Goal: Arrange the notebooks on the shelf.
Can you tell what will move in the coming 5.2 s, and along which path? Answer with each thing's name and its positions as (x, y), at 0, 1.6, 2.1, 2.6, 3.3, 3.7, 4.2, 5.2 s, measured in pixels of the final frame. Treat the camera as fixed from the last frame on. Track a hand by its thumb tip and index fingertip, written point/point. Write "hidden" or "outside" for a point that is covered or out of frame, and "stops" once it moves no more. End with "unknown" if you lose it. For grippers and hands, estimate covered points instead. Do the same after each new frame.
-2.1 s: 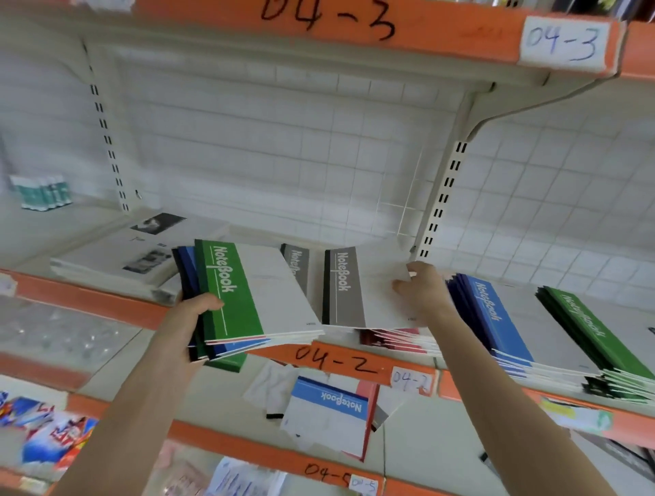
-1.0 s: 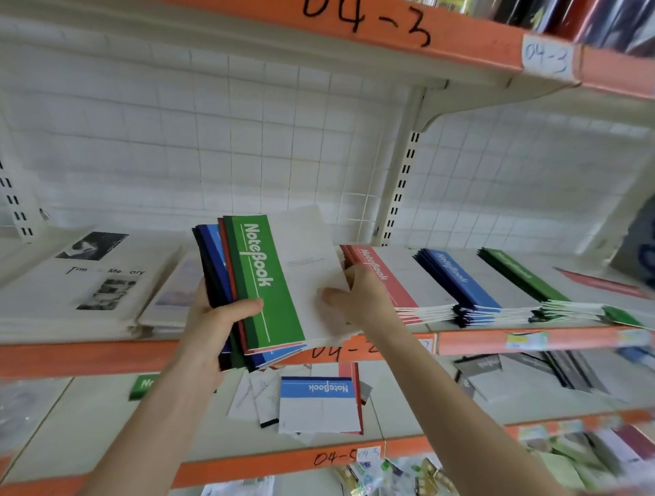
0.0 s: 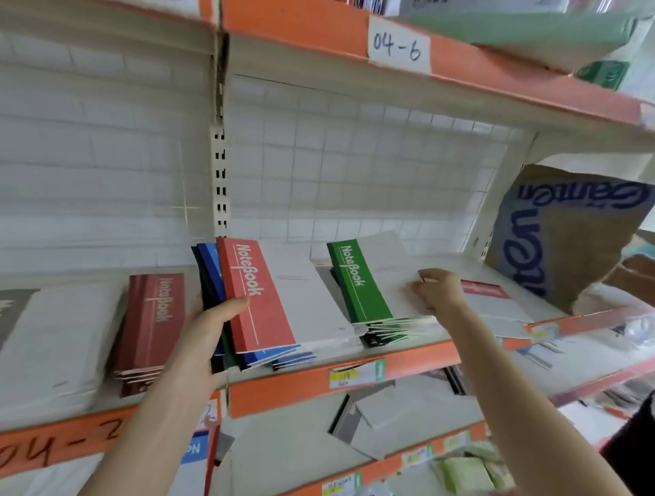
red-striped notebook: (281, 292) (187, 302) (92, 324) stops
blue-striped notebook: (212, 271) hidden (49, 339) (108, 314) (321, 286) (303, 302) stops
gray-striped notebook: hidden hidden hidden hidden (202, 308) (200, 305) (133, 312) (61, 315)
green-striped notebook: hidden hidden hidden hidden hidden hidden (34, 306) outside
right hand: (411, 287)/(412, 276) (252, 290)/(260, 267) (185, 292)/(195, 294) (164, 306)/(185, 312) (349, 289)/(361, 280) (305, 286)/(312, 283) (178, 302)/(192, 307) (99, 314)/(114, 290)

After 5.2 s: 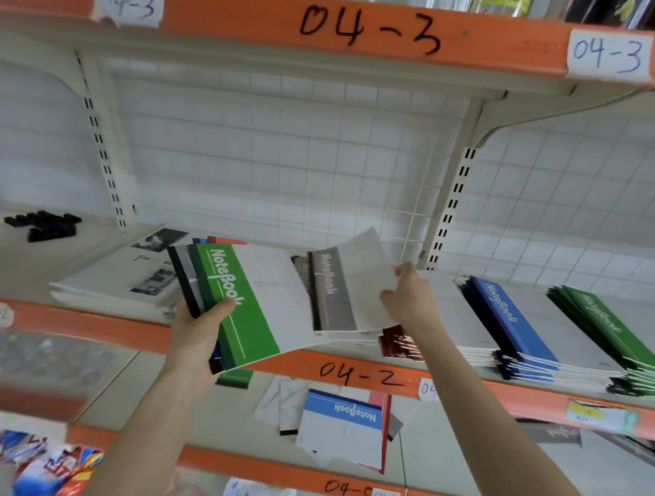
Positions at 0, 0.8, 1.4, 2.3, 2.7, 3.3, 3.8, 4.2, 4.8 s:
gray-striped notebook: (353, 284) (330, 291) (313, 295) stops
green-striped notebook: (256, 302) (302, 302) (498, 313) (648, 332) (635, 337) stops
red-striped notebook: hidden hidden hidden outside outside (643, 320) (499, 305) (451, 295) (451, 295)
blue-striped notebook: hidden hidden hidden (555, 297) (534, 294) (492, 303) (373, 302) (350, 288) (468, 300)
gray-striped notebooks with black spines: (184, 271) (228, 277) (441, 275) (527, 283) (507, 282) (459, 290) (319, 290) (289, 275) (406, 300)
left hand: (234, 299)/(222, 283) (276, 316)/(262, 281) (494, 323)/(470, 284) (573, 307)/(551, 289) (547, 301)/(526, 287) (496, 305)/(479, 287) (350, 319)/(337, 287) (320, 302)/(302, 271) (413, 290)/(412, 281)
right hand: (389, 291)/(393, 274) (333, 298)/(344, 321) (533, 325)/(538, 316) outside outside (559, 316)/(577, 321) (490, 300)/(479, 286) (457, 307)/(464, 309) (501, 319)/(507, 322)

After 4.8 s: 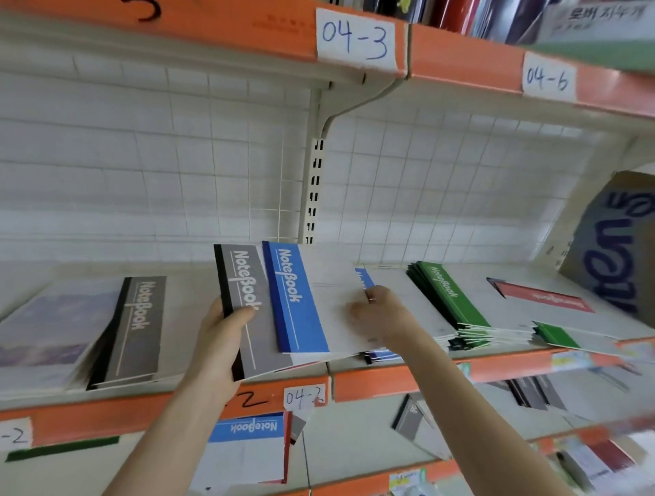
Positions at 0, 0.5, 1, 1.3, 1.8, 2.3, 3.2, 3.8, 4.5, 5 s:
blue-striped notebook: (319, 297) (404, 295) (392, 305) stops
gray-striped notebooks with black spines: (251, 312) (324, 294) (308, 294) (223, 304) (178, 324) (174, 311) hidden hidden hidden hidden
red-striped notebook: (548, 309) (548, 309) (548, 309) (548, 309) (548, 309) (548, 309) (548, 309) (565, 305) (502, 270) (474, 269)
green-striped notebook: (571, 339) (571, 339) (571, 339) (571, 339) (571, 339) (571, 339) (571, 339) (571, 339) (568, 324) (562, 315)
left hand: (255, 300)/(253, 290) (308, 297)/(306, 275) (293, 312)/(284, 276) (201, 323)/(199, 296) (196, 387)/(186, 354) (197, 367)/(194, 339) (467, 307)/(443, 300) (519, 292)/(505, 289) (524, 275)/(519, 267) (494, 270)/(491, 260)
right hand: (353, 309)/(356, 312) (437, 295)/(435, 295) (397, 286)/(402, 276) (317, 289)/(322, 292) (279, 299)/(283, 297) (293, 312)/(302, 309) (533, 303)/(533, 304) (557, 298)/(545, 297) (572, 318)/(559, 297) (544, 337)/(537, 325)

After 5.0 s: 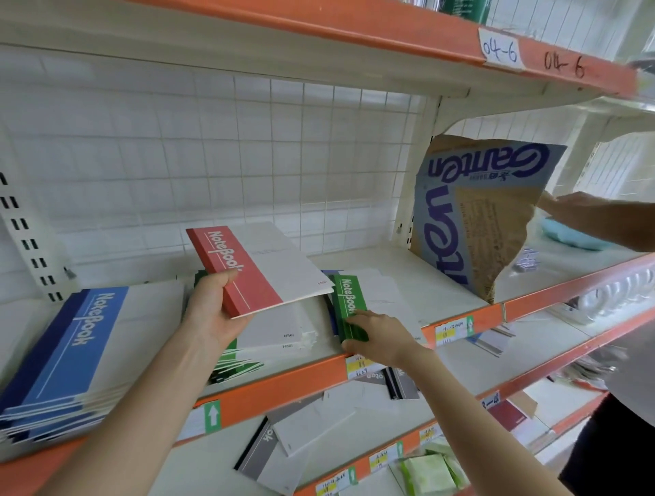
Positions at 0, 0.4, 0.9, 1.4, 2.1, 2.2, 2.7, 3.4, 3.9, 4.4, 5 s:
red-striped notebook: (261, 268) (271, 294) (248, 307) (207, 319) (254, 317) (251, 316) (213, 325) (218, 331) (245, 328) (227, 331) (227, 334)
green-striped notebook: (374, 305) (358, 270) (272, 291) (242, 287) (264, 301) (260, 299) (256, 332) (263, 338) (285, 341) (285, 342) (284, 347)
gray-striped notebook: hidden (354, 301) (354, 301) (364, 296) (261, 271) (255, 274) (224, 287) (233, 293) (255, 291) hidden hidden
blue-striped notebook: hidden hidden hidden (360, 299) (360, 299) (360, 299) (360, 295) (365, 297) (305, 273) (248, 292) (250, 296)
red-striped notebook: hidden hidden hidden hidden hidden hidden hidden hidden hidden (357, 299) (351, 287)
left hand: (246, 270)/(246, 257) (256, 289)/(255, 275) (262, 291)/(256, 274) (229, 288)/(226, 285) (250, 264)/(261, 270) (250, 267)/(254, 268) (218, 286)/(213, 275) (226, 292)/(221, 284) (251, 284)/(247, 275) (237, 285)/(228, 273) (236, 285)/(231, 276)
right hand: (342, 338)/(347, 321) (386, 272)/(380, 282) (331, 295)/(326, 290) (356, 320)/(355, 321) (293, 307)/(272, 291) (283, 310)/(264, 291) (337, 330)/(356, 318) (330, 331)/(353, 322) (338, 270)/(329, 275) (334, 304)/(343, 298) (368, 298)/(369, 305)

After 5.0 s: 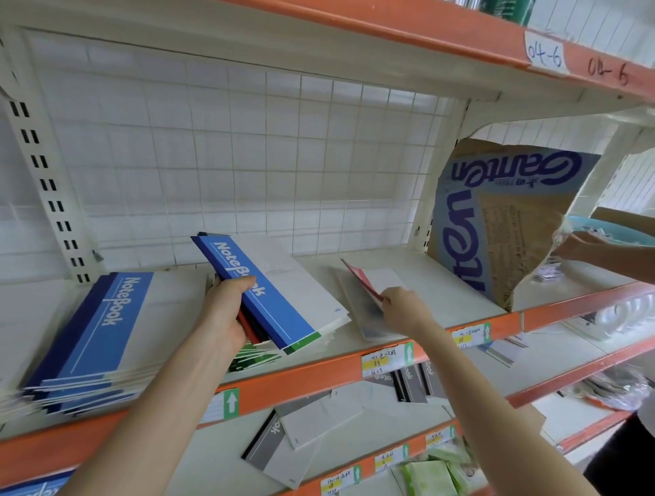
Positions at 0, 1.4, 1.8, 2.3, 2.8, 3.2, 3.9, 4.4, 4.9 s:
green-striped notebook: (302, 342) (290, 348) (307, 351) (265, 358) (151, 419) outside outside outside hidden
blue-striped notebook: (274, 288) (263, 349) (289, 349) (211, 382) (102, 430) outside hidden hidden hidden
red-striped notebook: (368, 286) (252, 294) (277, 292) (226, 326) (97, 381) outside outside outside hidden
pale blue 'fine Day' notebook: (374, 307) (394, 299) (356, 243) (234, 271) (156, 306) (29, 338) outside outside outside
left hand: (258, 277)/(254, 269) (237, 283)/(235, 276) (259, 275)/(259, 273) (219, 278)/(211, 263) (84, 317)/(90, 305) outside outside outside unknown
right hand: (386, 299)/(385, 306) (383, 311)/(382, 283) (400, 266)/(389, 219) (265, 317)/(238, 296) (231, 293)/(239, 299) (122, 306)/(117, 307) outside outside outside

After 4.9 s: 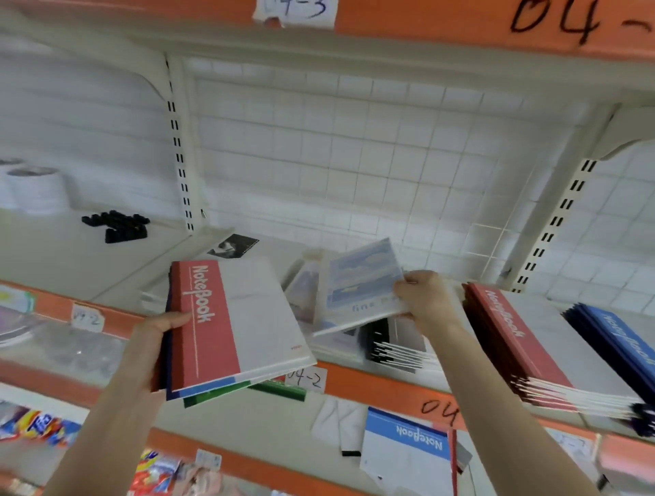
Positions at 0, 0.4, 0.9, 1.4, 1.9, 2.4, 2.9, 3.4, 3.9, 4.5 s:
red-striped notebook: hidden hidden hidden hidden hidden hidden (526, 348) (516, 351) (531, 361) (400, 327)
green-striped notebook: (220, 392) (183, 386) (253, 378) (406, 396) (473, 386) (535, 408) (600, 425) (582, 418) (597, 422) (432, 330)
gray-striped notebook: hidden hidden hidden hidden hidden hidden (555, 333) (573, 342) (587, 338) (480, 301)
blue-striped notebook: (205, 387) (168, 378) (240, 368) (386, 317) (484, 324) (545, 329) (637, 345) outside outside outside
red-striped notebook: (237, 320) (233, 315) (310, 306) (442, 316) (541, 335) hidden hidden hidden hidden (553, 348)
pale blue 'fine Day' notebook: (358, 286) (328, 295) (317, 295) (306, 295) stops
left hand: (201, 316)/(209, 319) (179, 306)/(187, 311) (250, 296)/(264, 291) (395, 300)/(399, 293) (448, 307)/(452, 291) (521, 315)/(501, 296) (569, 324)/(546, 306) (550, 342)/(550, 320) (576, 345)/(560, 314) (428, 329)/(432, 319)
right hand: (397, 288)/(389, 290) (354, 304)/(353, 307) (343, 300)/(338, 319) (488, 332)/(486, 333) (615, 350)/(640, 358) (566, 325)/(591, 351) outside outside (630, 341)/(650, 366) (519, 315)/(521, 309)

